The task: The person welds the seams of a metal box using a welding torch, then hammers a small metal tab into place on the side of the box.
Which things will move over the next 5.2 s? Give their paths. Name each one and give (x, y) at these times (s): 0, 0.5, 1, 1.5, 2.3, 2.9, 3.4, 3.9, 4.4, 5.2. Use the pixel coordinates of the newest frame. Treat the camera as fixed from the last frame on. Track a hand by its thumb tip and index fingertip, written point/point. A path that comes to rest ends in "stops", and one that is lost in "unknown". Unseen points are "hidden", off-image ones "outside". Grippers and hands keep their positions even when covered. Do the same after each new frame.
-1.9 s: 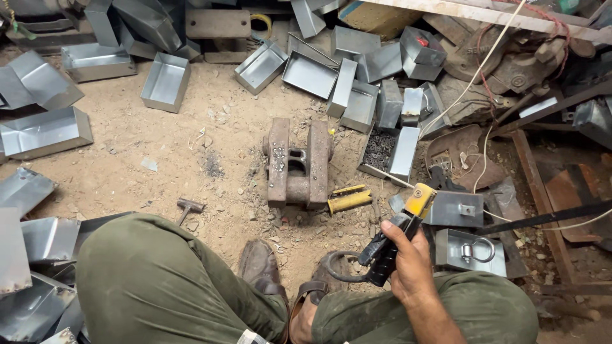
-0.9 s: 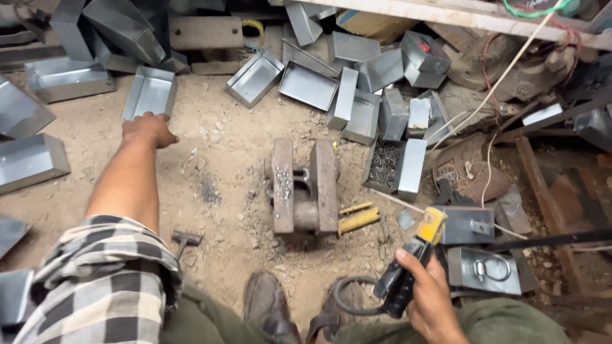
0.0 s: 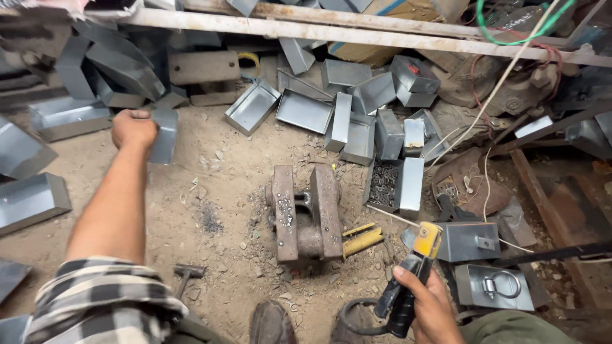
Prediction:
open rectangular sheet-metal box: (158, 136) (204, 189) (274, 239) (252, 295) (262, 284) (251, 271) (278, 224) (293, 211) (290, 200) (290, 200)
yellow and black welding electrode holder: (413, 277) (415, 295) (419, 304) (414, 292) (413, 291) (418, 294) (416, 293) (418, 278) (389, 258) (380, 261)
left hand: (154, 128)/(149, 122) (193, 145)/(195, 147) (252, 189)/(259, 182) (268, 240)/(261, 226) (252, 298)/(255, 297) (267, 241)/(272, 246) (301, 214)/(302, 214) (304, 227)/(306, 194) (376, 317)/(355, 290) (371, 309)/(360, 303)
right hand: (400, 272)/(403, 271) (403, 288)/(408, 284) (414, 287)/(412, 286) (406, 284)/(408, 280) (403, 283)/(405, 279) (406, 286)/(410, 282) (403, 285)/(407, 281) (394, 286)/(406, 273) (368, 266)/(384, 257) (362, 270)/(377, 261)

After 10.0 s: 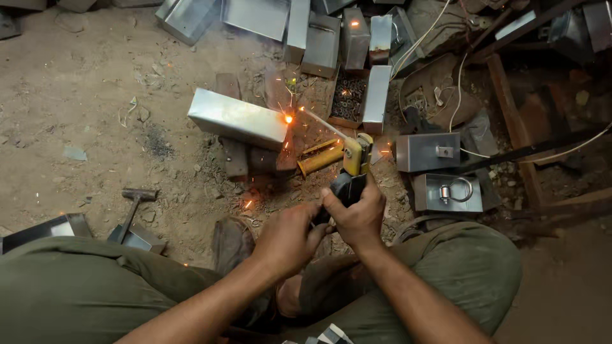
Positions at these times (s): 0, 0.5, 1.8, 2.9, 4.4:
yellow and black welding electrode holder: (348, 182) (339, 190) (338, 189) (337, 188) (349, 185)
left hand: (328, 229)/(321, 218) (328, 243)/(308, 236) (326, 243)/(306, 237) (322, 234)/(317, 233) (329, 248)/(311, 242)
right hand: (325, 190)/(343, 183) (316, 201)/(335, 191) (316, 201)/(335, 191) (326, 196)/(333, 192) (332, 198)/(343, 192)

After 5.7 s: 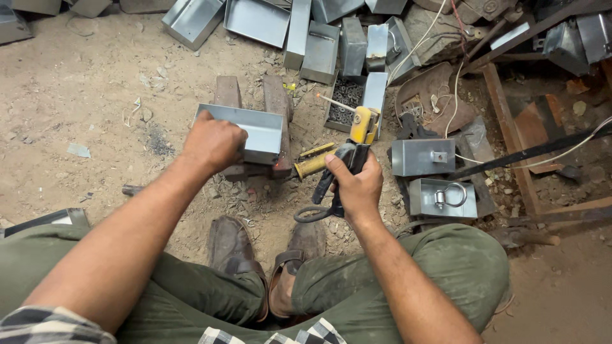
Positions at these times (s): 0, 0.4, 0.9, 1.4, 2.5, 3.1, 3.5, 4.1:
open rectangular sheet-metal box: (239, 134) (234, 131) (227, 98) (227, 101) (221, 113) stops
yellow and black welding electrode holder: (351, 159) (342, 163) (342, 160) (334, 162) (354, 171) (364, 199) (368, 207) (352, 209)
left hand: (235, 151)/(235, 148) (225, 110)/(231, 98) (208, 90)/(214, 96) (213, 100)/(216, 107) (226, 153)/(216, 125) (181, 144)/(172, 116) (1, 167)/(3, 164) (109, 228)/(104, 231)
right hand: (329, 157)/(340, 157) (322, 158)/(331, 159) (319, 158)/(331, 159) (312, 166)/(326, 165) (350, 155)/(351, 161) (368, 180)/(369, 186) (379, 183)/(386, 193) (309, 158)/(335, 141)

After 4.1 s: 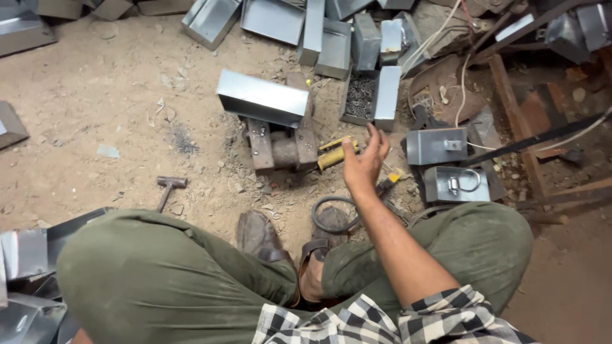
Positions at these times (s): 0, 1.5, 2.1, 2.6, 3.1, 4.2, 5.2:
open rectangular sheet-metal box: (262, 98) (263, 95) (271, 108) (272, 114) (267, 108) (274, 109) (278, 112)
steel hammer with tubular head: (164, 200) (351, 173) (360, 126) (336, 130) (354, 128) (367, 128) (349, 142)
left hand: (158, 203)/(151, 206) (231, 103)/(232, 72) (242, 78)/(233, 76) (240, 87)/(233, 84) (230, 85)/(226, 91) (299, 122)/(298, 88) (300, 123)/(299, 95)
right hand: (347, 140)/(372, 124) (350, 145)/(345, 144) (356, 138)/(357, 110) (339, 143)/(336, 126) (351, 136)/(353, 119) (364, 138)/(363, 119) (344, 145)/(347, 133)

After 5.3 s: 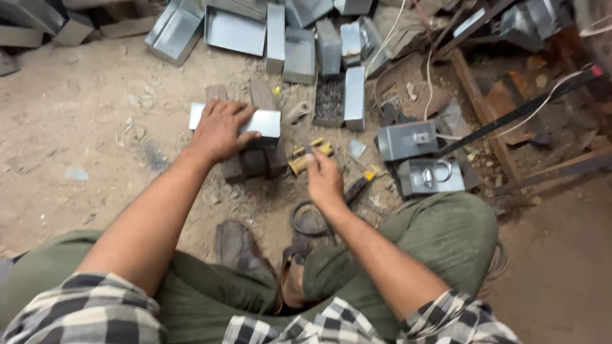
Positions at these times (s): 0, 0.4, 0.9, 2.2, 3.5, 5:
open rectangular sheet-metal box: (235, 124) (232, 129) (227, 115) stops
yellow and black welding electrode holder: (357, 189) (357, 189) (352, 179) (303, 116) (309, 79) (310, 73)
steel hammer with tubular head: (312, 153) (293, 227) (277, 232) stops
left hand: (257, 135)/(254, 106) (265, 145)/(259, 108) (269, 202)/(267, 171) (282, 180)/(271, 162) (226, 162)/(235, 119) (224, 161)/(234, 117)
right hand: (305, 158)/(308, 148) (289, 221)/(293, 213) (351, 175)/(361, 183) (316, 165)/(334, 153) (302, 175)/(319, 164) (302, 173)/(322, 159)

